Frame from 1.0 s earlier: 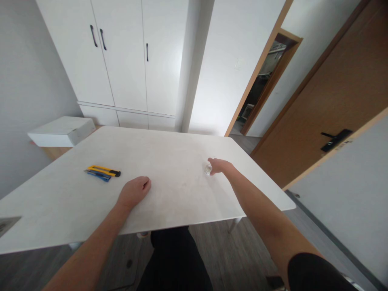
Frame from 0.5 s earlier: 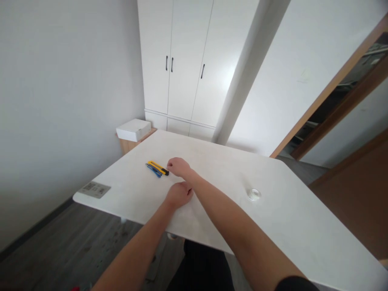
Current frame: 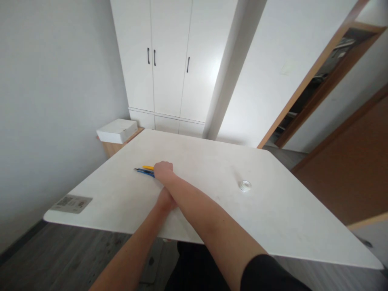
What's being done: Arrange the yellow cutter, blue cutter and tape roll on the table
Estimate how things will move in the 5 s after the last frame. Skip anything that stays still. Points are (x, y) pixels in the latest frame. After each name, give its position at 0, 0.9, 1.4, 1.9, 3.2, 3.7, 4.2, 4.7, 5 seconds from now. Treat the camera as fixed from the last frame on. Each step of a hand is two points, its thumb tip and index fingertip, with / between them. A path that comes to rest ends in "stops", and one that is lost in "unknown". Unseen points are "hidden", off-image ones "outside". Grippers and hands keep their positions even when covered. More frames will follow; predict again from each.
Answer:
yellow box cutter: (151, 168) (252, 201) (255, 202) stops
blue box cutter: (146, 172) (146, 172) (146, 172) (145, 170) (258, 214) stops
left hand: (181, 190)/(183, 185) (185, 188)/(180, 194) (184, 188)/(183, 193) unknown
right hand: (156, 171)/(156, 171) (260, 206)/(254, 198) (184, 176)/(183, 175) (155, 172)/(154, 170) (200, 195)/(198, 195) stops

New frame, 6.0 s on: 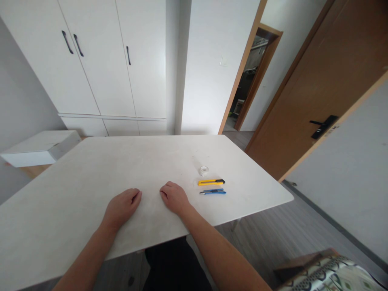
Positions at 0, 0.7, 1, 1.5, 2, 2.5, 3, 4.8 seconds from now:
yellow box cutter: (211, 183) (211, 183) (211, 183) (211, 183) (211, 183) (211, 183) (206, 184) (102, 179)
blue box cutter: (213, 192) (213, 192) (213, 192) (213, 192) (213, 192) (210, 188) (211, 184) hidden
right hand: (162, 192)/(161, 194) (161, 192)/(161, 194) (161, 192)/(161, 194) (162, 192)/(161, 194) (170, 194)/(168, 194) (212, 190)/(209, 188) (214, 188)/(211, 184) (95, 191)/(108, 182)

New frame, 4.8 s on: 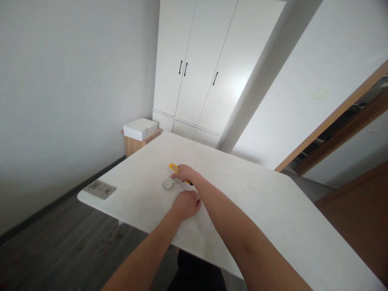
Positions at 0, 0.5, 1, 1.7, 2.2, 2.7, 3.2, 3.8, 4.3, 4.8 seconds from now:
yellow box cutter: (178, 171) (163, 174) (152, 186) stops
right hand: (170, 178)/(177, 175) (154, 170)/(164, 164) (177, 166)/(179, 160) (242, 219)/(242, 212) (242, 219)/(241, 209) (238, 222)/(238, 207) unknown

